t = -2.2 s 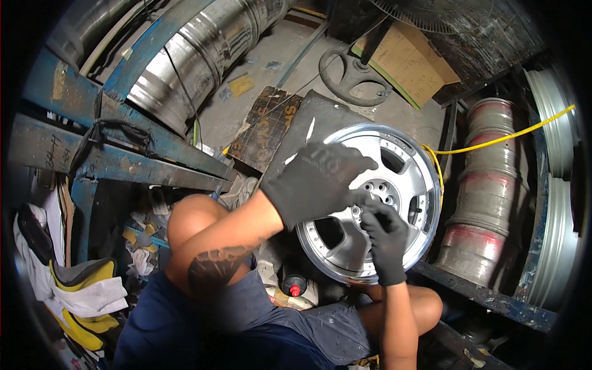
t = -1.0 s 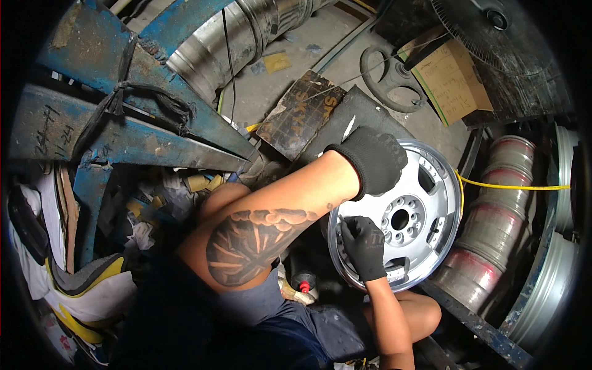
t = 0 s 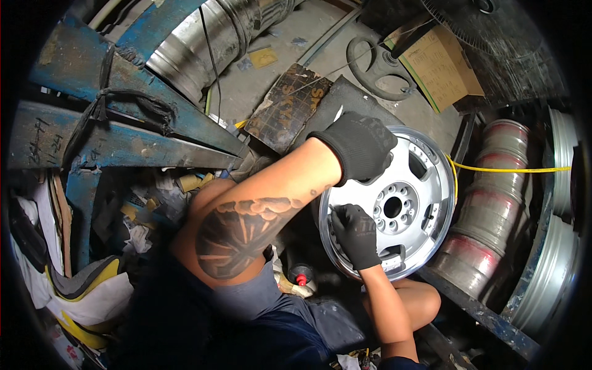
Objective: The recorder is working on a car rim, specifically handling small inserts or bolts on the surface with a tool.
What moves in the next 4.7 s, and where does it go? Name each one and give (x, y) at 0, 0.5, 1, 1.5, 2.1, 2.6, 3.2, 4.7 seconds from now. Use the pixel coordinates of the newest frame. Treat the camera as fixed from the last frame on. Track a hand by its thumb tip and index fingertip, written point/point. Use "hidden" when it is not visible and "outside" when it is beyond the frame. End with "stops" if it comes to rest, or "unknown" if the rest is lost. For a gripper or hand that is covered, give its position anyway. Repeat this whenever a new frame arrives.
small gray piece of sandpaper: (333, 208) (333, 209) (332, 210) (330, 211) (386, 197) (402, 204) (336, 214) (334, 211)
left hand: (388, 160)/(384, 148) (397, 161)/(395, 152) (392, 162)/(390, 153) (384, 168)/(378, 162) (366, 192)/(375, 182) (408, 210)/(386, 191) (373, 171)/(376, 153) (358, 171)/(363, 158)
right hand: (333, 218)/(340, 217) (335, 220)/(341, 220) (335, 219)/(341, 216) (332, 218)/(339, 216) (389, 202)/(383, 201) (401, 210)/(394, 204) (337, 220)/(338, 227) (335, 216)/(339, 226)

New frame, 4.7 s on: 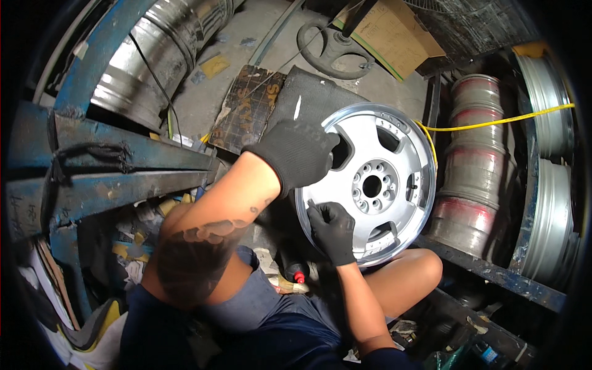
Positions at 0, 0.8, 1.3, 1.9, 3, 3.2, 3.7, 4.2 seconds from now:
left hand: (323, 159)/(326, 144) (317, 167)/(323, 162) (318, 169)/(322, 168) (309, 143)/(311, 137) (311, 156)/(321, 148) (311, 156)/(321, 147) (314, 161)/(319, 147) (318, 158)/(323, 144)

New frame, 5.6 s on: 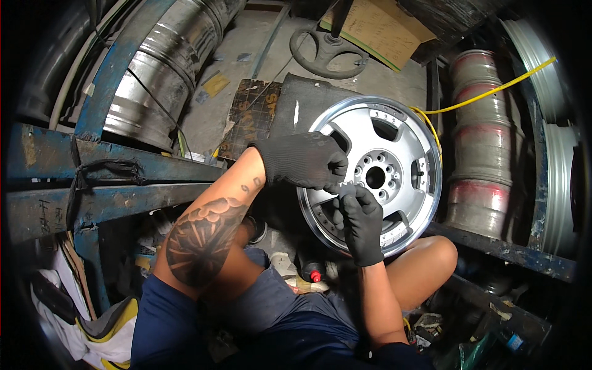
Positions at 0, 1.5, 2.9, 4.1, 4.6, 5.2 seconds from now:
small gray piece of sandpaper: (346, 190) (318, 195) (322, 197) (321, 188) (370, 195) (387, 199)
left hand: (334, 191)/(330, 180) (314, 154)/(320, 145) (311, 152)/(320, 147) (313, 167)/(323, 154) (363, 188)/(350, 186) (387, 189)/(385, 195)
right hand: (346, 193)/(341, 191) (319, 204)/(324, 204) (321, 204)/(324, 201) (322, 194)/(323, 195) (370, 218)/(380, 174) (380, 210)/(388, 195)

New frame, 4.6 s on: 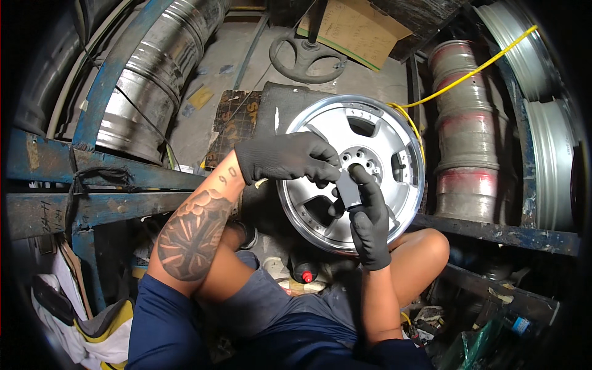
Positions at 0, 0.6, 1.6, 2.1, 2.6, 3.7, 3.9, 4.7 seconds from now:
small gray piece of sandpaper: (347, 189) (366, 192) (372, 194) (368, 187) (371, 185) (365, 216) (359, 218) (359, 222)
left hand: (339, 182)/(327, 182) (364, 182)/(364, 188) (364, 201)/(361, 180) (359, 172)/(360, 182) (363, 201)/(374, 161) (361, 215)/(365, 200) (359, 212)/(362, 199) (363, 213)/(361, 204)
right hand: (347, 210)/(356, 168) (361, 204)/(367, 188) (379, 213)/(383, 196) (377, 212)/(380, 187) (371, 205)/(380, 187) (371, 217)/(374, 204) (368, 214)/(367, 203) (369, 213)/(368, 205)

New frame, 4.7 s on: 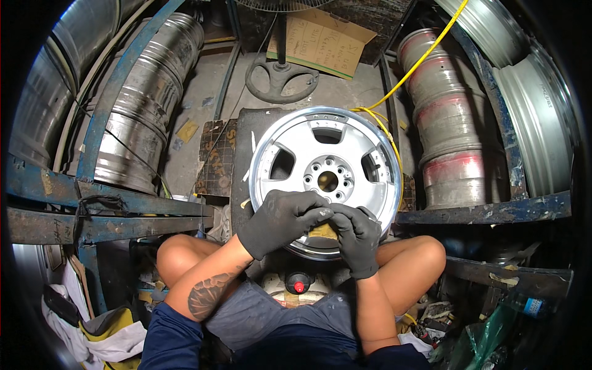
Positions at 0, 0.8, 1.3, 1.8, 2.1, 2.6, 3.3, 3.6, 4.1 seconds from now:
small gray piece of sandpaper: (325, 225) (329, 220) (328, 216) (332, 218) (323, 205) (322, 201) (322, 208) (330, 206) (329, 212)
left hand: (326, 216)/(324, 208) (319, 220)/(321, 211) (324, 221)/(320, 211) (328, 222)/(324, 208) (325, 210)/(319, 193) (321, 207)/(315, 193) (322, 205)/(320, 198) (327, 207)/(327, 198) (325, 212)/(325, 205)
right hand: (333, 215)/(333, 207) (334, 219)/(329, 210) (337, 220)/(333, 211) (340, 217)/(334, 212) (329, 216)/(328, 207) (326, 219)/(326, 210) (320, 220)/(317, 215) (329, 219)/(326, 216) (329, 219)/(329, 215)

